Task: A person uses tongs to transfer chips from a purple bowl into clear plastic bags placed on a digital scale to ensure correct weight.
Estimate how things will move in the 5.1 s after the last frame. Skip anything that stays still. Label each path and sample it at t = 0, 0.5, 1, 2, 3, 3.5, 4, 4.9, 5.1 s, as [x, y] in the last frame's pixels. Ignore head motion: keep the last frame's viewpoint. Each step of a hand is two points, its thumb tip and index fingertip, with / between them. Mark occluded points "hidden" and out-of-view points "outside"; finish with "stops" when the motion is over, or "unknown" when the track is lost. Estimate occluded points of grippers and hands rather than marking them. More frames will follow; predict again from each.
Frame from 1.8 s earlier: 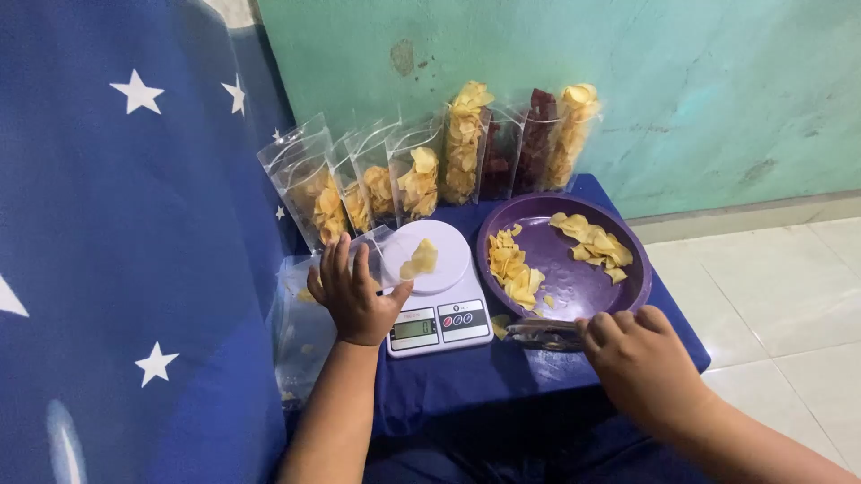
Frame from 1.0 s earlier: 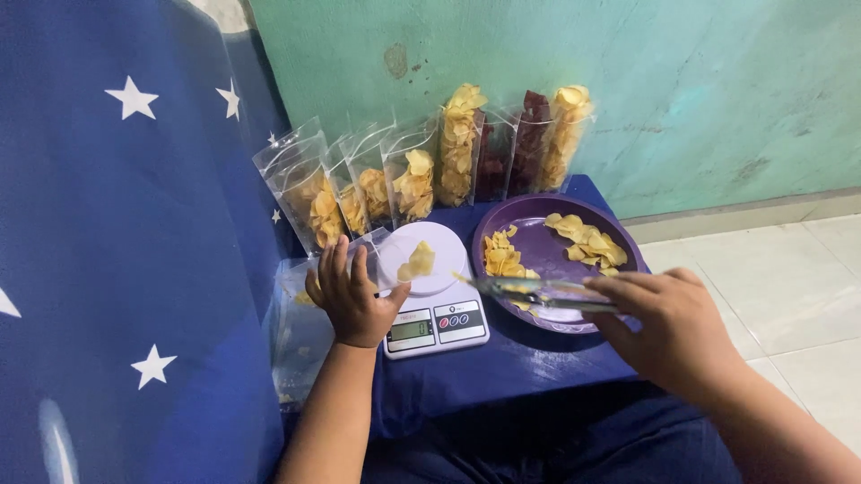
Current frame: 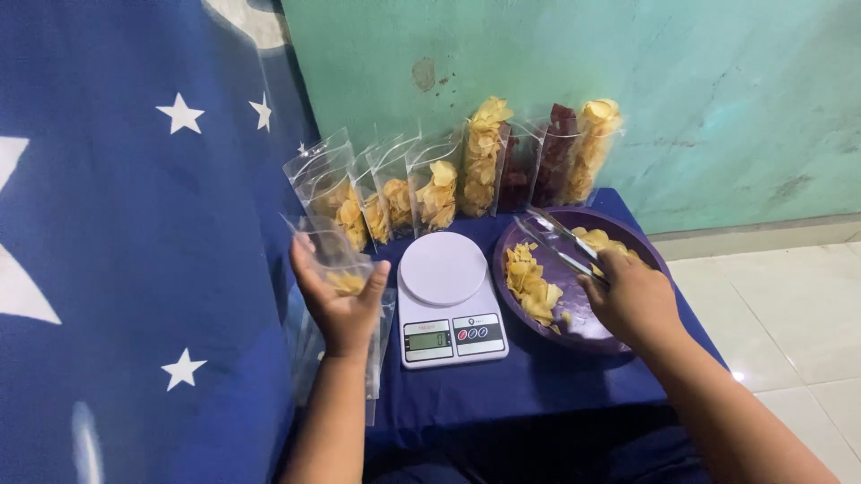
metal tongs: [565, 246] [570, 265] stops
clear zip bag with a few chips: [334, 258] [370, 248] [436, 222] [435, 232] [434, 238] [434, 238] [434, 238] [428, 245] [427, 259]
left hand: [392, 261]/[298, 236] [418, 252]/[325, 212] [481, 245]/[391, 198] [427, 264]/[383, 233] [397, 257]/[374, 237] [404, 259]/[379, 238] [419, 247]/[388, 213] [442, 268]/[387, 208] [417, 286]/[388, 222]
right hand: [585, 283]/[601, 259] [584, 291]/[599, 283] [580, 291]/[597, 283] [581, 290]/[599, 276] [580, 292]/[596, 279] stops

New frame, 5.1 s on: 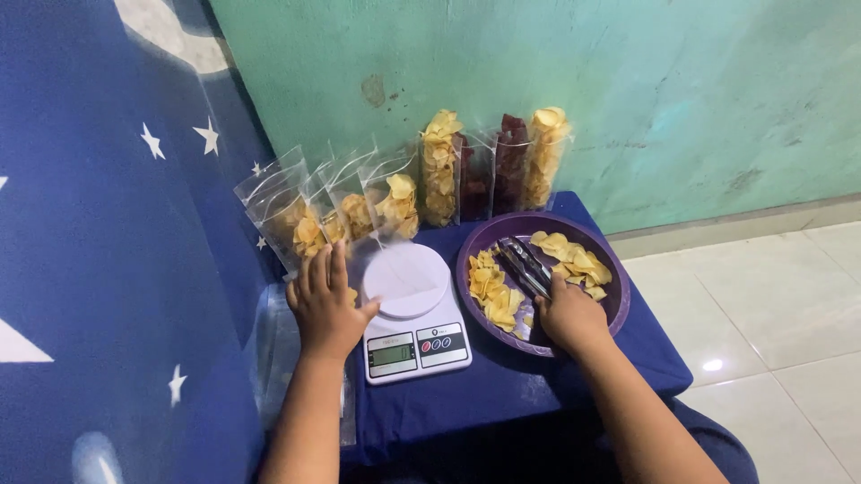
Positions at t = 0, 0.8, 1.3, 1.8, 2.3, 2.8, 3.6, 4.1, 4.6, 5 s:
metal tongs: [527, 270] [558, 253] [529, 266] [527, 284] [542, 274] [527, 255] [451, 253] [504, 225] [530, 248] [517, 262]
left hand: [378, 303]/[342, 242] [386, 298]/[350, 259] [387, 299]/[350, 259] [388, 299]/[348, 260] [386, 299]/[347, 259] [387, 300]/[349, 256] [397, 303]/[350, 256] [388, 296]/[336, 254] stops
right hand: [541, 300]/[557, 288] [575, 271]/[581, 263] [555, 274]/[560, 269] [553, 288]/[552, 293] [575, 279]/[572, 290] [562, 260]/[572, 276] [479, 261]/[479, 252] [531, 241]/[535, 230] [546, 258]/[555, 253] [543, 263]/[546, 257]

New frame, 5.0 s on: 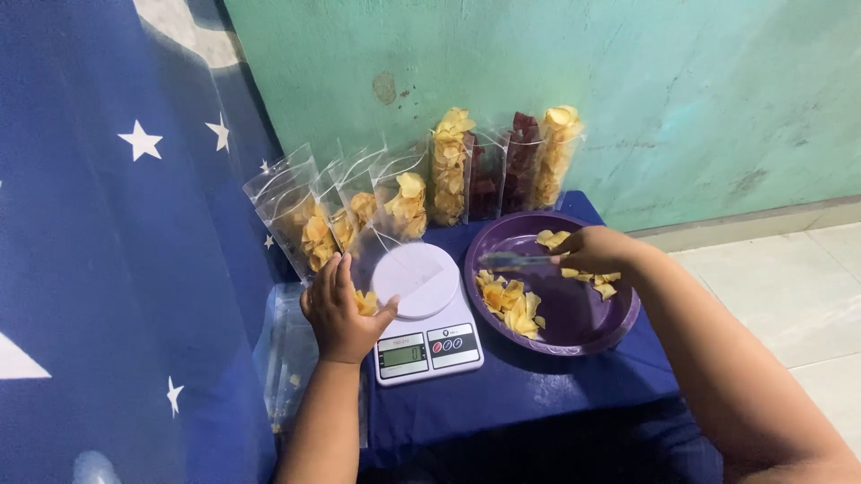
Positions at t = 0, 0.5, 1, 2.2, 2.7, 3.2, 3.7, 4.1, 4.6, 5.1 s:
metal tongs: [527, 261] [531, 268] [528, 275] [461, 247] [557, 249] [548, 282] [540, 277] [543, 269] [539, 230] [493, 232]
large yellow chip: hidden hidden hidden hidden hidden hidden hidden [491, 287] [476, 230] [426, 231]
right hand: [555, 262]/[556, 256] [552, 262]/[553, 259] [552, 277]/[554, 277] [494, 253]/[487, 233] [582, 246]/[589, 249] [579, 271]/[584, 270] [570, 274]/[570, 266] [574, 270]/[577, 264] [572, 245]/[574, 236] [521, 247]/[527, 238]

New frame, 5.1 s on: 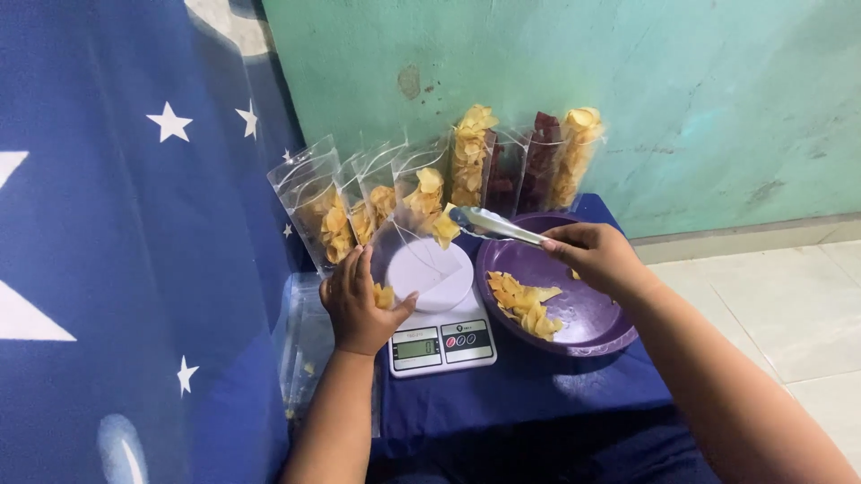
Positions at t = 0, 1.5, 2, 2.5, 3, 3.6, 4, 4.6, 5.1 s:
metal tongs: [511, 231] [572, 268] [611, 285] [565, 289] [572, 262] [518, 239] [499, 239] [500, 240] [516, 244]
large yellow chip: [444, 227] [397, 283] [398, 284] [396, 284] [399, 283] [402, 285] [402, 282] hidden hidden
round yellow chip: hidden hidden hidden [512, 293] [508, 261] [455, 239] [434, 262] [396, 282] [393, 279]
small pale chip piece: hidden hidden hidden [521, 277] [522, 242] [467, 216] [450, 219] [460, 261] [507, 345]
right hand: [539, 247]/[544, 239] [603, 274]/[603, 264] [632, 285]/[654, 295] [595, 293]/[599, 289] [597, 278]/[599, 268] [556, 254]/[557, 240] [534, 256]/[536, 234] [533, 257]/[538, 237] [544, 265]/[548, 238]

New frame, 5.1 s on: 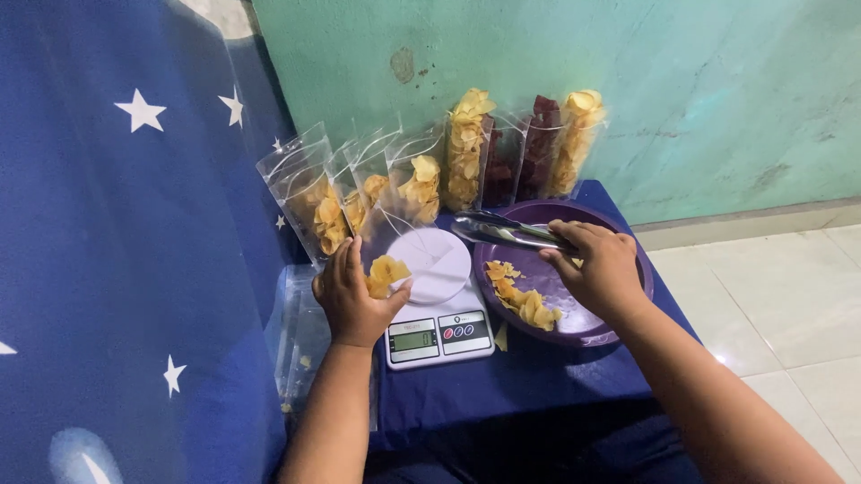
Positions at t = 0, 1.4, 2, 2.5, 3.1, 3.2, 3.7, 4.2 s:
metal tongs: [514, 234] [568, 354] [567, 364] [563, 354] [575, 359] [568, 369] [573, 364] [582, 368]
right hand: [543, 255]/[547, 227] [608, 372]/[611, 347] [607, 380]/[607, 355] [601, 368]/[604, 344] [615, 380]/[618, 349] [610, 387]/[609, 357] [612, 376]/[612, 360] [629, 381]/[629, 367]

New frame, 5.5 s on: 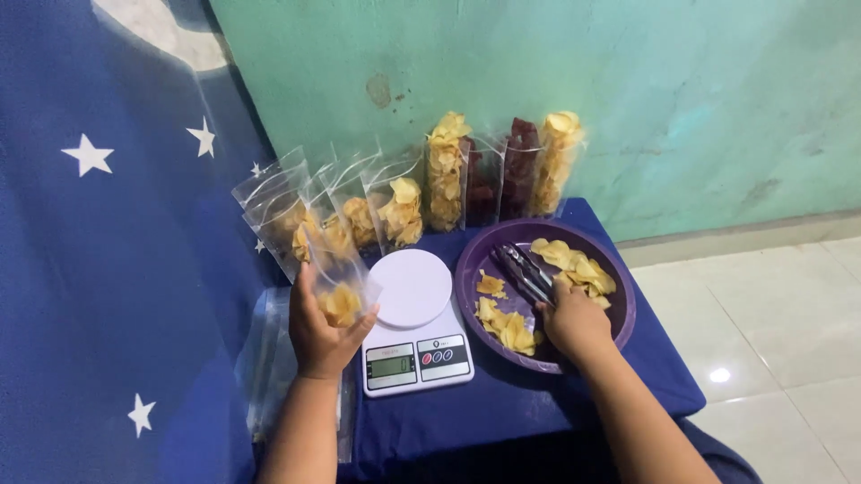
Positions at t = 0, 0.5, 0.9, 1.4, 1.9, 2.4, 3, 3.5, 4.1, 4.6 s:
clear zip bag with a few chips: [335, 272] [315, 270] [293, 251] [360, 255] [397, 253] stops
stack of empty clear plastic bags: [282, 363] [282, 363] [282, 363] [282, 363] [282, 363] [300, 365] [308, 362] [317, 363] [319, 366] [323, 369]
left hand: [376, 308]/[307, 267] [388, 310]/[328, 262] [357, 277]/[278, 231] [412, 279]/[334, 229] [409, 322]/[347, 239] [334, 360]/[290, 310] [345, 363]/[296, 344] [341, 351]/[280, 326] [340, 348]/[277, 320] [326, 347]/[268, 320]

